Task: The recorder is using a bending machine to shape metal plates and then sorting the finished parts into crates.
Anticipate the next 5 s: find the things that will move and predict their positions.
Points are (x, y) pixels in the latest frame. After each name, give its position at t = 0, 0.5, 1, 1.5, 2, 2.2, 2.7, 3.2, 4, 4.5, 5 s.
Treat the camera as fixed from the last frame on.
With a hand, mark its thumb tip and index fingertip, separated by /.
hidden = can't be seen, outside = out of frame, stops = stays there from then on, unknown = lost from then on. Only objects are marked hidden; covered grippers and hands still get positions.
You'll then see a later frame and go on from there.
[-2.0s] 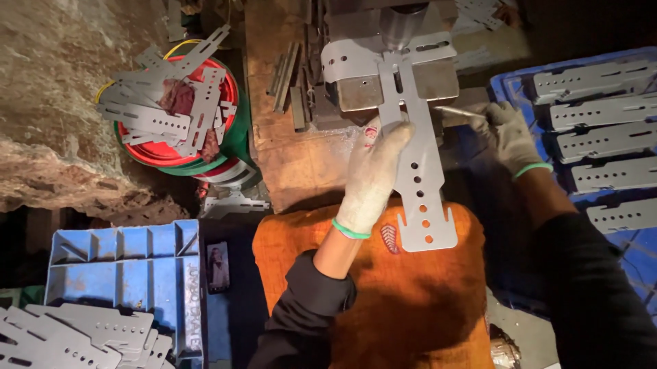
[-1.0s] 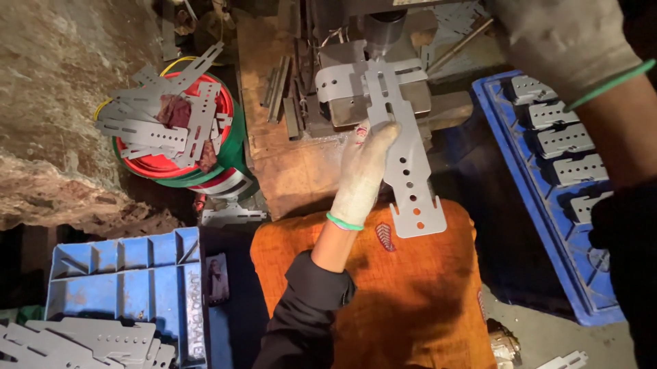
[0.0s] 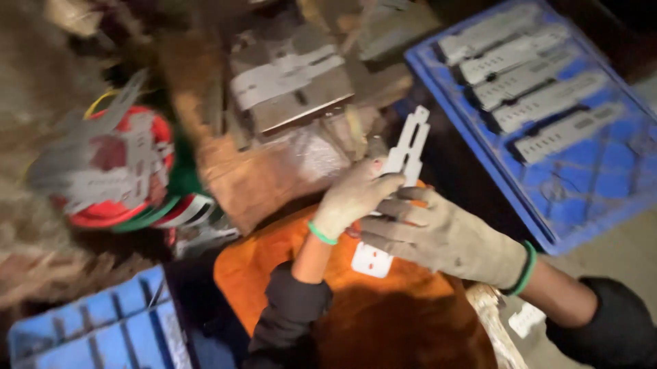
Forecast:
first stack of slotted metal plates: (394, 191) (492, 180) (583, 120) (574, 125) (575, 125) (580, 125) hidden hidden hidden hidden (571, 131)
second stack of slotted metal plates: hidden hidden hidden hidden hidden hidden hidden outside outside (48, 357) (362, 208)
left hand: (401, 180)/(406, 179) (424, 193)/(424, 196) (411, 176)/(410, 174) (411, 177)/(411, 178) (409, 179)/(411, 179) (406, 191)/(409, 187) (112, 319)/(94, 304) outside/(78, 357) outside outside/(27, 363) (389, 248)/(413, 229)
right hand: (408, 258)/(361, 233) (415, 275)/(390, 244) (533, 147)/(517, 139) (524, 157)/(513, 150) (534, 164)/(516, 147) (524, 176)/(515, 143) (337, 210)/(332, 192) (314, 257)/(301, 244) (311, 260)/(299, 246) (313, 242)/(304, 232) (380, 265)/(367, 258)

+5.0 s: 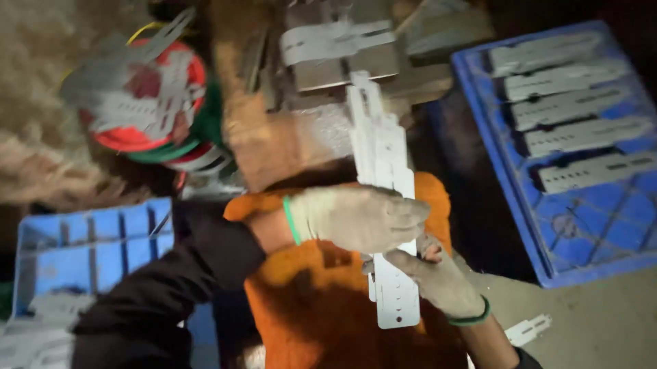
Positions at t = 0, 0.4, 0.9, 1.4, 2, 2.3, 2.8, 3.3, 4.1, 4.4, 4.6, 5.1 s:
second stack of slotted metal plates: (386, 200) (484, 212) (452, 206) (459, 230) (470, 262) (467, 260) (474, 250) (464, 242) (466, 248) (466, 254) (466, 259) (470, 263)
left hand: (408, 239)/(435, 227) (438, 256)/(449, 214) (481, 238)/(487, 219) (524, 269)/(530, 200) (503, 296)/(526, 250) (506, 298)/(525, 237) (501, 287)/(516, 240) (483, 275)/(502, 233) (480, 279)/(501, 235) (491, 295)/(512, 247) (496, 298)/(511, 249) (493, 287)/(500, 246)
right hand: (389, 260)/(376, 251) (446, 282)/(438, 272) (416, 275)/(440, 235) (453, 267)/(453, 233) (472, 262)/(447, 243) (442, 269)/(437, 253) (442, 289)/(452, 243) (443, 278)/(455, 242) (448, 286)/(465, 245) (442, 292)/(452, 250) (439, 292)/(449, 257) (419, 279)/(433, 242)

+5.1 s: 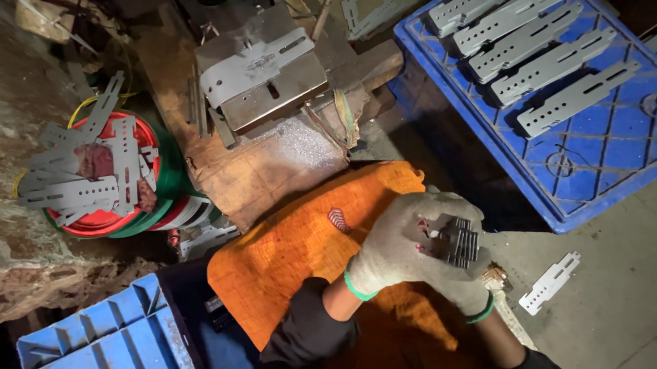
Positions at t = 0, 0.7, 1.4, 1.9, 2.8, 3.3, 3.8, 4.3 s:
second stack of slotted metal plates: (457, 243) (439, 216) (366, 203) (332, 165) (313, 157) (310, 160) (309, 166) (302, 178)
machine lever with black grip: (322, 19) (322, 19) (322, 19) (322, 19) (352, 22) (374, 31) (391, 37) (389, 45)
left hand: (476, 274)/(475, 226) (431, 240)/(448, 177) (356, 165)/(372, 155) (324, 141)/(356, 130) (307, 136)/(333, 132) (303, 136)/(328, 132) (298, 138)/(328, 136) (289, 146)/(319, 142)
right hand: (417, 266)/(421, 224) (414, 284)/(402, 298) (407, 271)/(368, 279) (365, 215)/(343, 233) (456, 5)/outside unknown

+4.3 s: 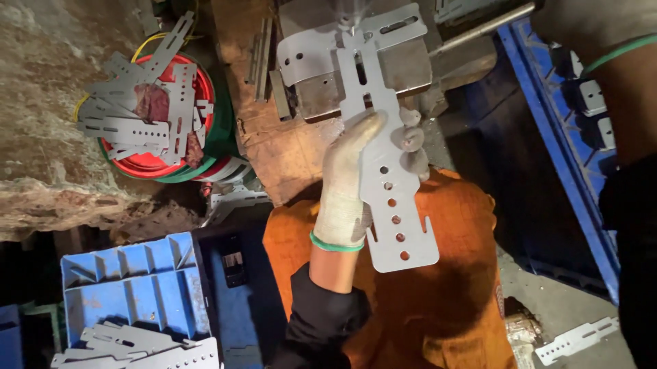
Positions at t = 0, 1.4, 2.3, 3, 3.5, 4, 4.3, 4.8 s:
second stack of slotted metal plates: (382, 154) (376, 157) (378, 157) (377, 154) (441, 162) (450, 205) (444, 222) (430, 172)
machine lever with black grip: (485, 29) (463, 78) hidden outside stops
left hand: (380, 116)/(412, 119) (371, 119)/(406, 121) (369, 118)/(404, 124) (371, 127)/(382, 119) (434, 168)/(439, 131) (443, 191)/(443, 157) (450, 205)/(449, 168) (452, 163)/(446, 175)
right hand: (538, 18)/(534, 13) (491, 79)/(503, 73) unknown

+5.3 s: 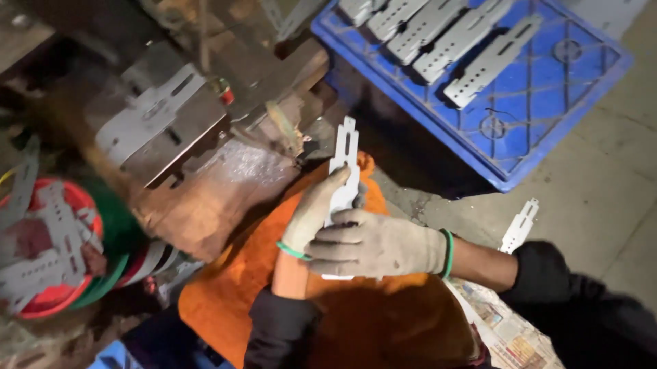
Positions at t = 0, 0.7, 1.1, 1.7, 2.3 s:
second stack of slotted metal plates: (342, 200) (474, 75) (493, 42) (503, 39) (531, 22)
left hand: (347, 169)/(359, 181) (359, 176)/(378, 184) (364, 184)/(381, 186) (364, 187)/(384, 187) (357, 185)/(376, 194)
right hand: (344, 264)/(305, 258) (410, 172)/(398, 165) (459, 92)/(449, 91) (451, 97)/(444, 91) (456, 93)/(450, 89)

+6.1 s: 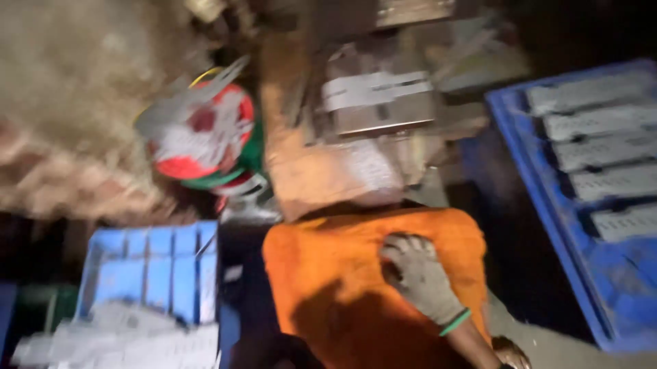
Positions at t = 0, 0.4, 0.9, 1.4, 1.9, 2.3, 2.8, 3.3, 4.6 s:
third stack of slotted metal plates: hidden hidden (159, 352) (144, 352) (151, 345) (142, 357) (145, 301) (396, 186) (417, 178)
left hand: (273, 359)/(274, 329) (238, 277)/(233, 269) (171, 347)/(180, 306) (175, 352)/(164, 334) (166, 348)/(171, 327) (167, 339)/(170, 331) (213, 311)/(204, 301) (389, 255)/(394, 212) (412, 164)/(438, 155)
right hand: (385, 270)/(382, 252) (375, 271)/(370, 251) (392, 263)/(385, 243) (386, 262)/(380, 240) (379, 263)/(374, 241) (378, 264)/(373, 241) (369, 307)/(357, 273) (385, 260)/(379, 251) (418, 236)/(420, 220)

